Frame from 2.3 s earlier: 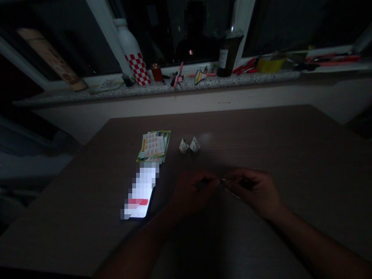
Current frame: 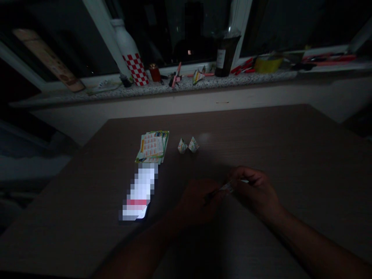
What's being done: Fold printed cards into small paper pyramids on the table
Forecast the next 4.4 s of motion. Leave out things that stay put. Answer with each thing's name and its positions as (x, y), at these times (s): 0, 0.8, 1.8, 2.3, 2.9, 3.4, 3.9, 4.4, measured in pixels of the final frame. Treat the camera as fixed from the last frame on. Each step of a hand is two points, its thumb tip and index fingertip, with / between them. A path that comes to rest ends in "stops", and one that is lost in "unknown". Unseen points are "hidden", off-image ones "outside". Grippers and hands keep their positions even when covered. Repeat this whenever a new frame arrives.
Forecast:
small folded paper pyramid: (228, 188) (225, 175) (221, 179) (214, 179) (214, 177) (216, 178) (212, 176) (200, 157)
left hand: (225, 194)/(220, 204) (216, 176)/(218, 193) (222, 187)/(218, 181) (215, 183)/(218, 176) (214, 180)/(217, 182) (217, 182)/(217, 180) (214, 179)/(214, 182) (192, 164)/(197, 165)
right hand: (229, 182)/(230, 183) (222, 182)/(221, 183) (224, 185)/(229, 191) (222, 185)/(221, 186) (220, 182)/(218, 183) (220, 180)/(221, 178) (217, 185)/(207, 178) (200, 164)/(199, 169)

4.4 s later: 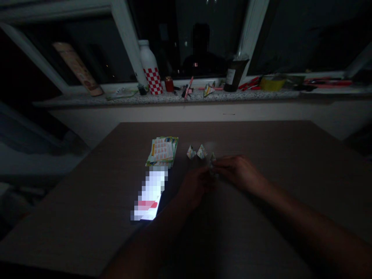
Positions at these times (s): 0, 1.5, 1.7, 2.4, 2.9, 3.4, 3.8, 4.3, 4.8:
small folded paper pyramid: (213, 163) (199, 152) (199, 152) (202, 152) stops
green and white printed card: (162, 150) (162, 150) (162, 150) (162, 150) (165, 150) (223, 163) (226, 184) (229, 186) (228, 187)
left hand: (207, 169)/(211, 170) (204, 170)/(204, 168) (195, 162)/(195, 161) (173, 153)/(169, 153) (170, 151)/(166, 153) (221, 174)/(215, 177) (222, 177)/(215, 174) (228, 187)/(220, 177) (226, 185)/(219, 178)
right hand: (215, 169)/(213, 174) (200, 154)/(201, 158) (203, 152)/(200, 152) (220, 175)/(219, 180) (224, 181)/(222, 185) (227, 185)/(223, 162) (227, 181)/(226, 171) (227, 179)/(229, 171) (229, 179)/(230, 170)

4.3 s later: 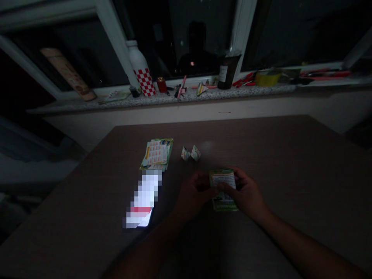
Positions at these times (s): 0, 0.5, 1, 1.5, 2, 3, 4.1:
left hand: (219, 191)/(212, 180) (217, 189)/(211, 182) (218, 189)/(212, 182) (215, 186)/(211, 183) (215, 187)/(213, 185) (214, 185)/(213, 187) (211, 183)/(211, 185)

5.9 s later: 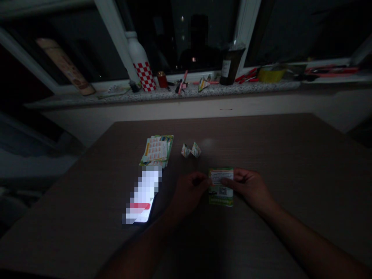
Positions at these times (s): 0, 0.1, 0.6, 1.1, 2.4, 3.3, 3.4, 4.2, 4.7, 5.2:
green and white printed card: (221, 187) (221, 187) (214, 186) (209, 184) (209, 184) (216, 176) (218, 178) (219, 182) stops
left hand: (211, 180)/(211, 183) (211, 180)/(211, 184) (205, 178)/(206, 181) (200, 177)/(199, 179) (200, 176)/(200, 179) (210, 179)/(209, 166) (213, 181)/(215, 174) (217, 187)/(217, 190) (211, 183)/(212, 186) (212, 184)/(212, 186)
right hand: (222, 181)/(220, 175) (221, 181)/(220, 175) (219, 181)/(220, 170) (219, 180)/(217, 169) (221, 196)/(219, 165) (230, 181)/(230, 180) (229, 184)/(228, 182) (222, 190)/(222, 189) (232, 182)/(234, 185) (228, 187)/(227, 185)

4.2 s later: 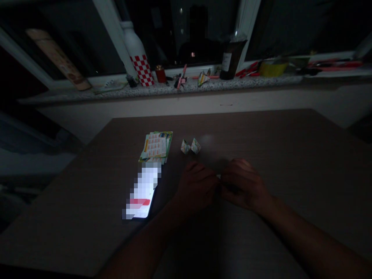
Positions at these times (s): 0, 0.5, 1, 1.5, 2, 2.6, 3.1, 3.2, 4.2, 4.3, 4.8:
left hand: (217, 183)/(217, 185) (211, 179)/(212, 182) (212, 180)/(212, 182) (218, 184)/(219, 183) (211, 183)/(213, 183) (213, 184)/(214, 180) (207, 182)/(207, 183) (201, 178)/(201, 179) (212, 177)/(212, 177) (210, 175)/(209, 173) (218, 185)/(219, 179)
right hand: (221, 185)/(221, 185) (232, 178)/(234, 180) (228, 182)/(227, 180) (224, 186)/(223, 185) (229, 185)/(229, 187) (233, 183)/(234, 186) (236, 186)/(237, 188) (240, 183)/(242, 186) (236, 172)/(234, 163) (237, 174)/(233, 163) (228, 180)/(228, 176)

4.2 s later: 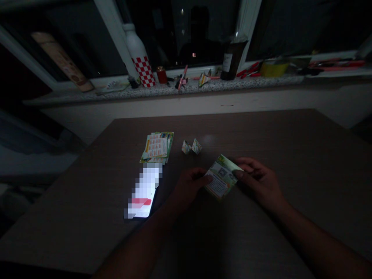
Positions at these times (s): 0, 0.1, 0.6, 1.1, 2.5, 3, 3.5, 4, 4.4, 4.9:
left hand: (213, 177)/(212, 177) (210, 175)/(210, 173) (218, 185)/(220, 180) (214, 176)/(213, 176) (213, 180)/(214, 180) (217, 182)/(217, 183) (198, 168)/(198, 170) (218, 184)/(218, 185) (216, 184)/(216, 187) (211, 174)/(208, 175)
right hand: (236, 172)/(234, 163) (237, 174)/(233, 163) (229, 180)/(229, 176) (228, 177)/(227, 171) (228, 183)/(227, 181) (226, 187)/(227, 186) (229, 190)/(229, 190) (229, 185)/(229, 185) (238, 174)/(241, 176) (231, 170)/(229, 167)

